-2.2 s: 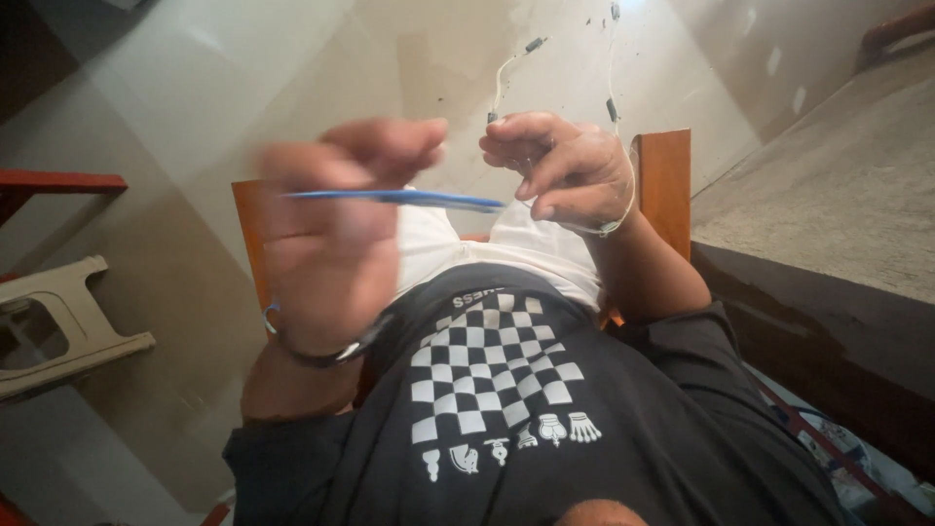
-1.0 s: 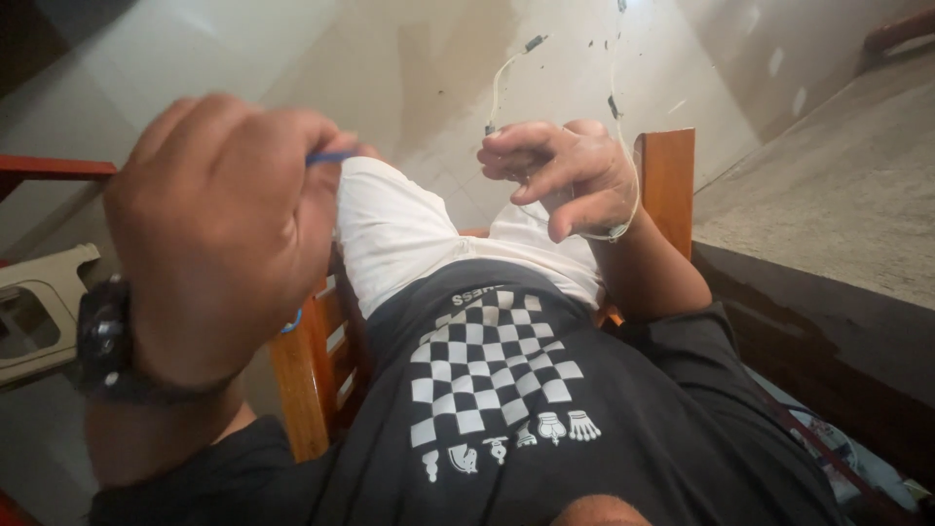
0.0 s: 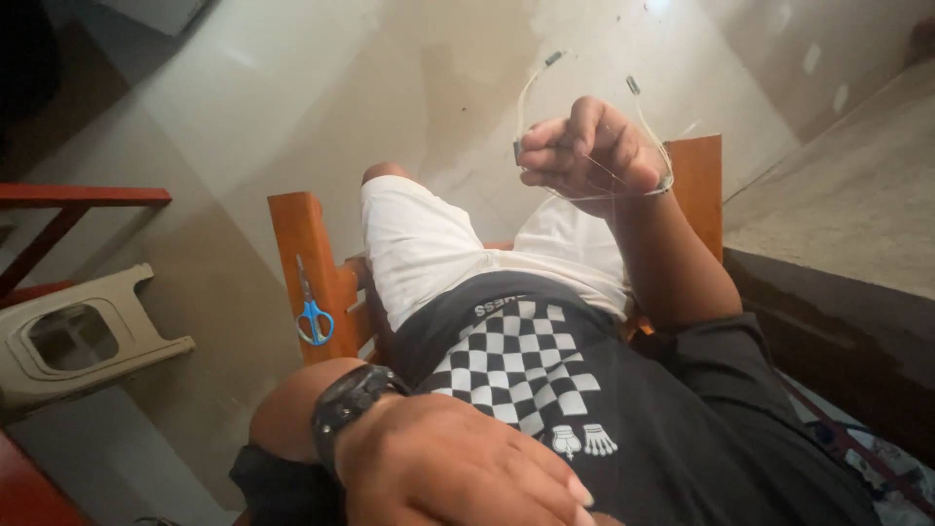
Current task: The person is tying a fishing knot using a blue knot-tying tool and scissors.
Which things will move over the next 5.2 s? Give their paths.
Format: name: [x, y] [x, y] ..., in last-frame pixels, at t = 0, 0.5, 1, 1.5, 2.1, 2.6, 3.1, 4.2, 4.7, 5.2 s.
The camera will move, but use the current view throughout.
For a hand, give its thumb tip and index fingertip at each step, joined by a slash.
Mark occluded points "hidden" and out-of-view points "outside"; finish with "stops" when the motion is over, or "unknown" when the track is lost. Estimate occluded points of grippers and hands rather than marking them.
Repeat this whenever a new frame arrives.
blue-handled scissors: [310, 307] [305, 288] [311, 301] [338, 317] [513, 222] [520, 219] [391, 240] [313, 281] stops
white cord with lead sinkers and fishing line: [562, 190] [567, 188] [561, 189] [565, 188] [566, 177] [566, 178] [557, 186] [548, 222] [524, 240] [498, 262]
left hand: [475, 484]/[488, 468] [328, 310]/[312, 309] [323, 329]/[314, 310] [345, 324]/[350, 295] [484, 225]/[493, 204] [487, 223]/[499, 204] [391, 262]/[385, 235] [444, 221]/[463, 212] [416, 208]/[437, 215] [392, 257]/[411, 273]
right hand: [652, 184]/[587, 157] [632, 185]/[582, 152] [629, 174]/[592, 165] [628, 166]/[598, 172] [620, 169]/[590, 172] [623, 168]/[590, 173] [621, 161]/[572, 134] [647, 186]/[568, 154] [603, 185]/[584, 164] [484, 95]/[496, 108]

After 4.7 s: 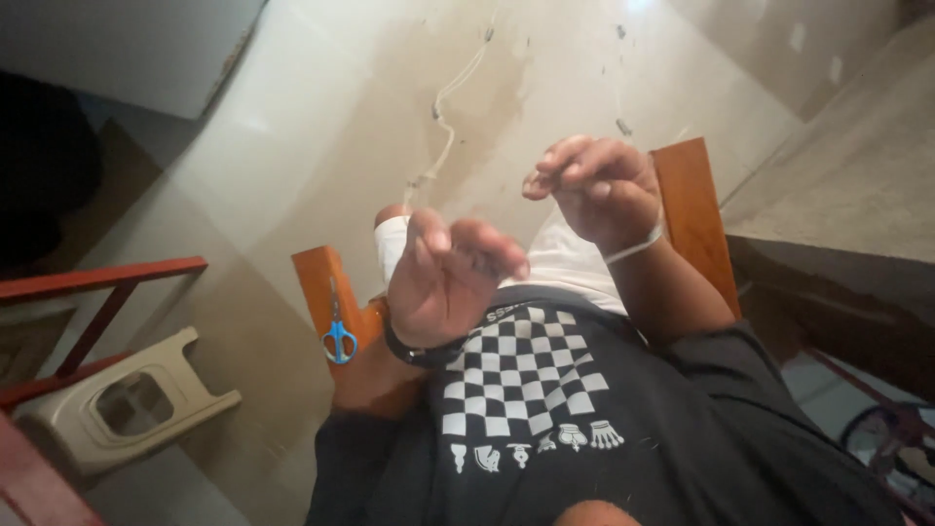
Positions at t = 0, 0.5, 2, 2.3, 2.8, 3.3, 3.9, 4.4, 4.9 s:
blue knot-tying tool (netting needle): hidden hidden hidden hidden [600, 407] [527, 132] [543, 152] [523, 163] [511, 161]
white cord with lead sinkers and fishing line: [526, 260] [502, 286] [542, 253] [566, 248] [575, 225] [589, 174] [595, 181] stops
left hand: [420, 246]/[440, 249] [403, 296]/[420, 308] [475, 232]/[493, 232] [513, 251]/[494, 218] [551, 435]/[564, 426] [519, 162]/[492, 121] [539, 174]/[499, 133] [512, 176]/[488, 150] [502, 173]/[489, 150]
right hand: [594, 196]/[573, 180] [466, 136]/[478, 146] [654, 189]/[596, 194] [668, 185]/[603, 184] [623, 172]/[611, 182] [627, 140]/[596, 142] [648, 156]/[614, 121] [650, 169]/[598, 147] [637, 161]/[633, 171]

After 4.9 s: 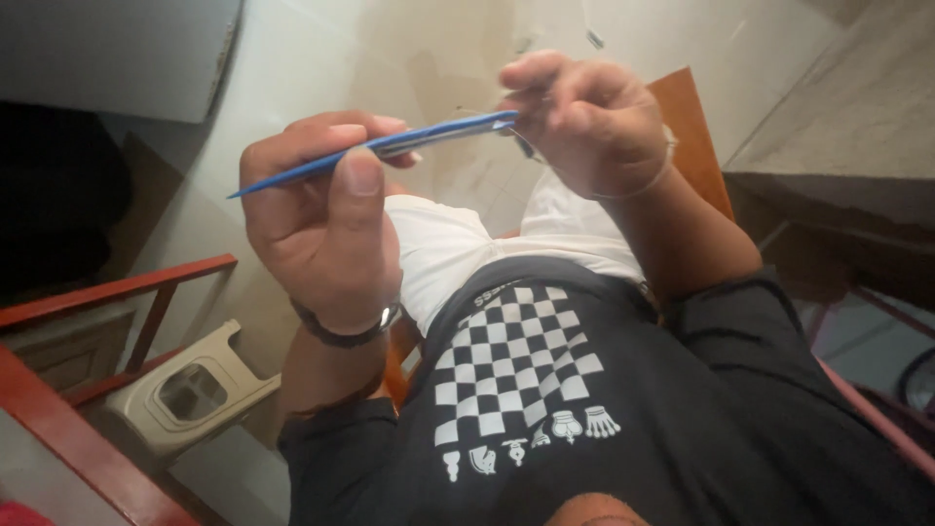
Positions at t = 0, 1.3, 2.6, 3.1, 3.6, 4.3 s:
blue knot-tying tool (netting needle): [374, 146] [347, 183] [518, 256] [423, 222] [287, 211] [268, 200]
white cord with lead sinkers and fishing line: [526, 149] [571, 123] hidden hidden [597, 124] [582, 106]
left hand: [363, 161]/[348, 137] [326, 173]/[357, 150] [509, 212]/[562, 239] [383, 194]/[425, 197] [220, 201]/[238, 175] [215, 205]/[217, 186]
right hand: [566, 118]/[561, 131] [682, 40]/[662, 76] unknown

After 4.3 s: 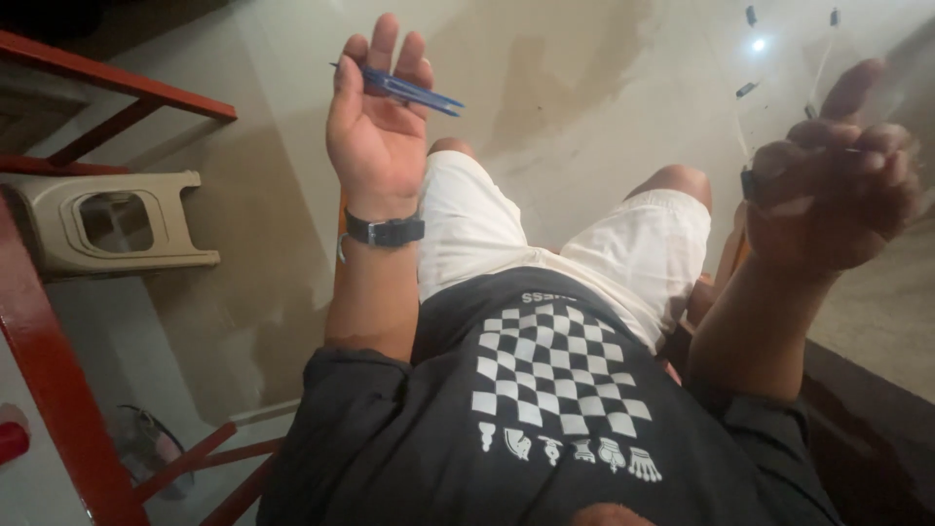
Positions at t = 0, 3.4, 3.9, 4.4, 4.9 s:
blue knot-tying tool (netting needle): [399, 89] [600, 293] [443, 177] [370, 162] [447, 267]
white cord with lead sinkers and fishing line: [749, 184] hidden hidden hidden [899, 159]
left hand: [347, 61]/[362, 44] [627, 267]/[609, 288] [406, 152]/[424, 157] [332, 138]/[345, 142] [423, 230]/[437, 232]

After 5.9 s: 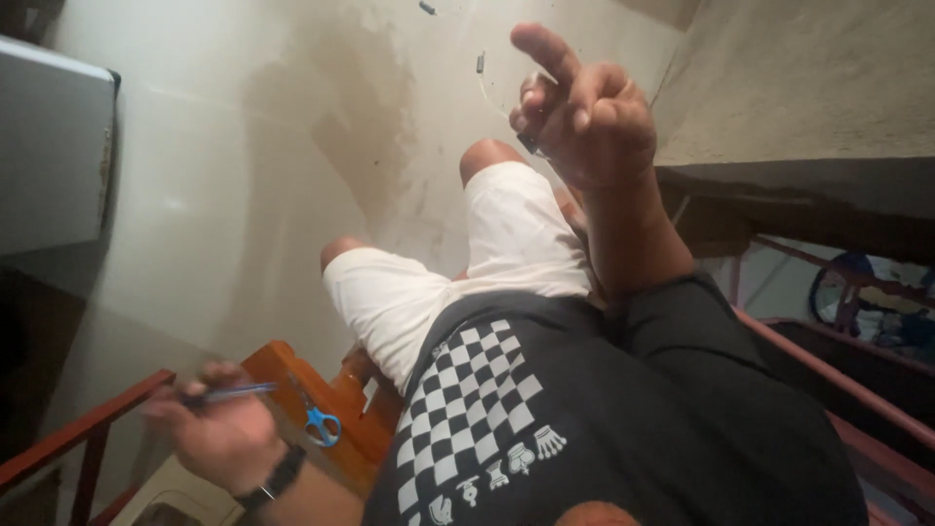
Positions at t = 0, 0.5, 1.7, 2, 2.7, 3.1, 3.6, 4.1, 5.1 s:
blue knot-tying tool (netting needle): [222, 394] [384, 309] [378, 307] [357, 335] [390, 306] [369, 282] [375, 259] [475, 326] [439, 320]
white cord with lead sinkers and fishing line: [529, 143] [491, 203] [471, 256] [461, 278] [452, 267] [460, 268] [471, 276] [486, 279] [476, 270]
left hand: [158, 412]/[180, 398] [441, 265]/[436, 237] [449, 287]/[441, 286] [420, 293]/[415, 300] [429, 262]/[434, 257] [444, 268]/[435, 231] [464, 268]/[447, 233] [448, 265]/[487, 256] [425, 285]/[447, 292]
right hand: [585, 115]/[580, 132] [531, 209]/[521, 217] [532, 197]/[507, 187] [525, 209]/[484, 203] [511, 237]/[472, 210] [515, 243]/[476, 219] [517, 267]/[477, 237] [518, 266]/[480, 229] [500, 239]/[495, 240]

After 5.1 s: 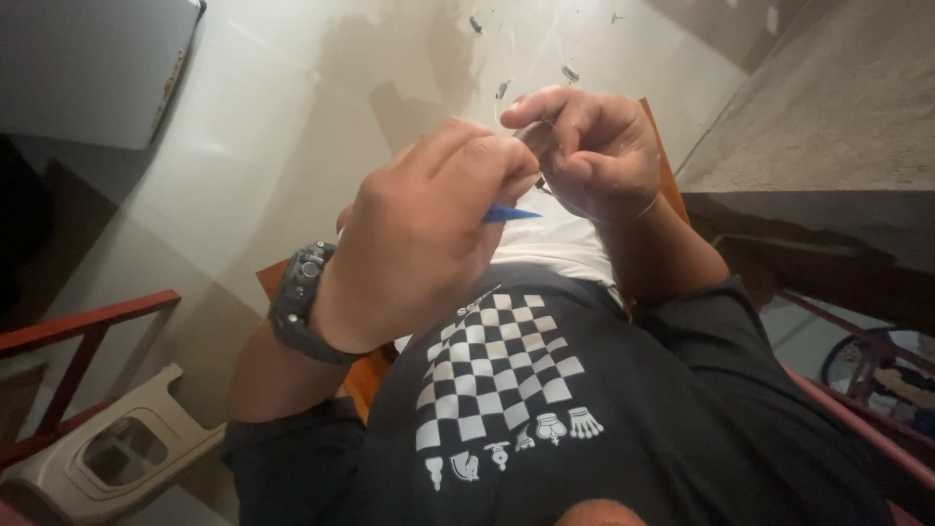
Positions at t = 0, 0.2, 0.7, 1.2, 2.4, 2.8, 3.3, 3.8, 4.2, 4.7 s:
blue knot-tying tool (netting needle): [500, 213] [489, 204] [495, 207] [482, 201] [491, 187] [504, 206] [515, 221] [509, 239] [502, 254] [484, 265]
white cord with lead sinkers and fishing line: [541, 184] [538, 182] [540, 183] [539, 180] [534, 197] [537, 200] [541, 197] [540, 199] [537, 202] [533, 210]
left hand: [493, 179]/[517, 182] [510, 171]/[521, 173] [508, 173]/[524, 180] [488, 180]/[508, 188] [526, 134]/[529, 122] [524, 129]/[537, 117] [526, 139]/[533, 129] [521, 157]/[528, 155] [518, 170]/[525, 170] [500, 189]/[517, 181]
right hand: [565, 168]/[560, 168] [573, 168]/[559, 155] [558, 174]/[547, 170] [571, 173]/[560, 172] [566, 209]/[544, 126] [565, 205]/[531, 129] [569, 201]/[527, 128] [569, 197]/[526, 150] [549, 185]/[531, 173] [538, 193]/[534, 194]

